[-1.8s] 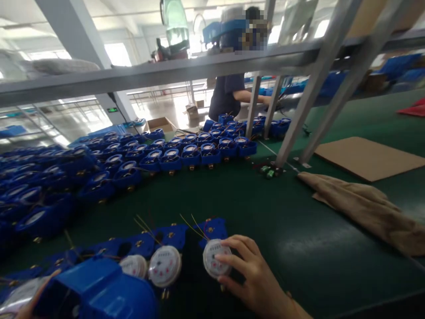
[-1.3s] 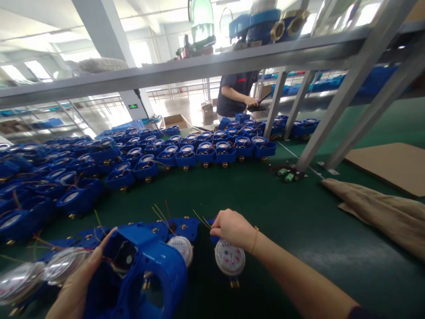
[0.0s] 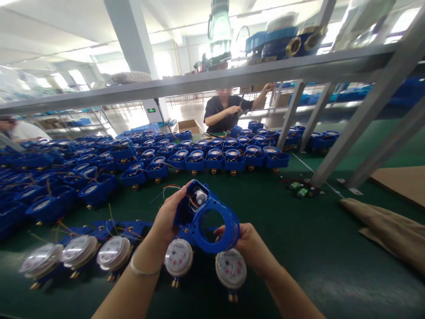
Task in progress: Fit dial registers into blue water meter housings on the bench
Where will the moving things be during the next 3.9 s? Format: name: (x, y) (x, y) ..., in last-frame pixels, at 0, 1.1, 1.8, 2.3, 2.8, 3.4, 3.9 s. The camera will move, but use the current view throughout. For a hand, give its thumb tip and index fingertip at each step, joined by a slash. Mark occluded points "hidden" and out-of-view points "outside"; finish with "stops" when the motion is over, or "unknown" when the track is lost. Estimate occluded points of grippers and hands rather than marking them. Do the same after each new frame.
blue plastic meter housing: (207, 219) (216, 236) (222, 239) (225, 248) (228, 251) stops
white dial register on blue base: (230, 268) (230, 268) (230, 268) (230, 268) (230, 268) (235, 261) (235, 260)
left hand: (188, 187)/(193, 182) (203, 200)/(211, 205) (206, 205)/(213, 209) (213, 209)/(219, 212) (226, 212)/(231, 213) (201, 205)/(206, 211) (221, 230)/(222, 239)
right hand: (215, 238)/(214, 237) (217, 239)/(212, 234) (214, 237)/(214, 237) (232, 244)/(228, 246) (239, 235)/(242, 214) (240, 238)/(245, 219) (239, 240)/(244, 219)

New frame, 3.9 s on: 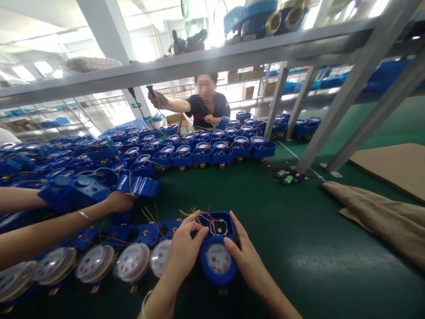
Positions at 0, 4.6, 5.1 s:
blue plastic meter housing: (218, 248) (200, 173) (200, 173)
white dial register on blue base: (218, 259) (199, 171) (199, 171)
white dial register on blue base: (161, 258) (177, 256) (191, 271)
left hand: (208, 227)/(208, 236) (177, 269)/(164, 251) (189, 284)/(175, 261)
right hand: (226, 235)/(231, 213) (174, 197)/(176, 184) (169, 194)/(168, 182)

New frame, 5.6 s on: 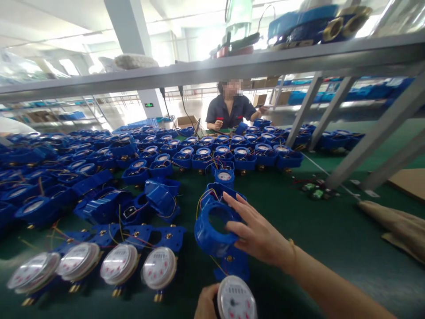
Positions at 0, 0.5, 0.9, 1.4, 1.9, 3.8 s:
blue plastic meter housing: (218, 222) (225, 274) (236, 299) (241, 314) (239, 316) (168, 315)
white dial register on blue base: (225, 299) outside outside outside outside (239, 308)
right hand: (234, 231)/(228, 229) (241, 293)/(243, 307) outside outside outside (216, 268)/(210, 270)

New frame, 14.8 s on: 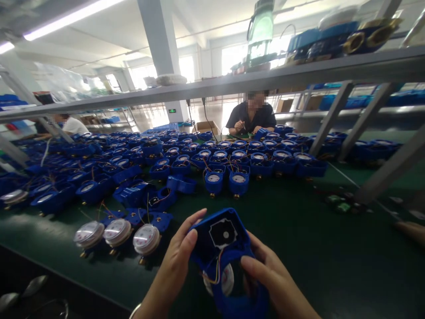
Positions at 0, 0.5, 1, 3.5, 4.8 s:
blue plastic meter housing: (227, 259) (227, 246) (227, 249) hidden (193, 238)
left hand: (191, 225)/(199, 211) (216, 252)/(214, 243) (212, 272)/(207, 261) unknown
right hand: (242, 253)/(233, 225) (235, 254)/(245, 226) (234, 260)/(245, 227) (191, 262)/(184, 247) (197, 250)/(199, 254)

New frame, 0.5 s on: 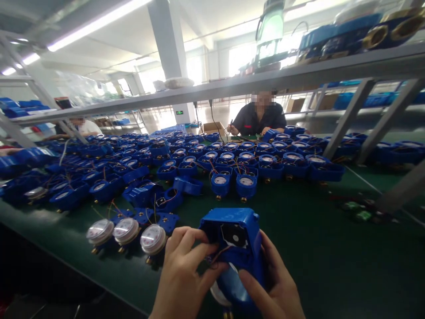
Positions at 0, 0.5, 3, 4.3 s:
blue plastic meter housing: (234, 253) (234, 255) hidden (199, 242)
left hand: (223, 259)/(220, 249) (218, 279)/(213, 266) unknown
right hand: (242, 261)/(253, 232) (241, 268)/(252, 233) (196, 266)/(189, 250) (203, 255)/(204, 259)

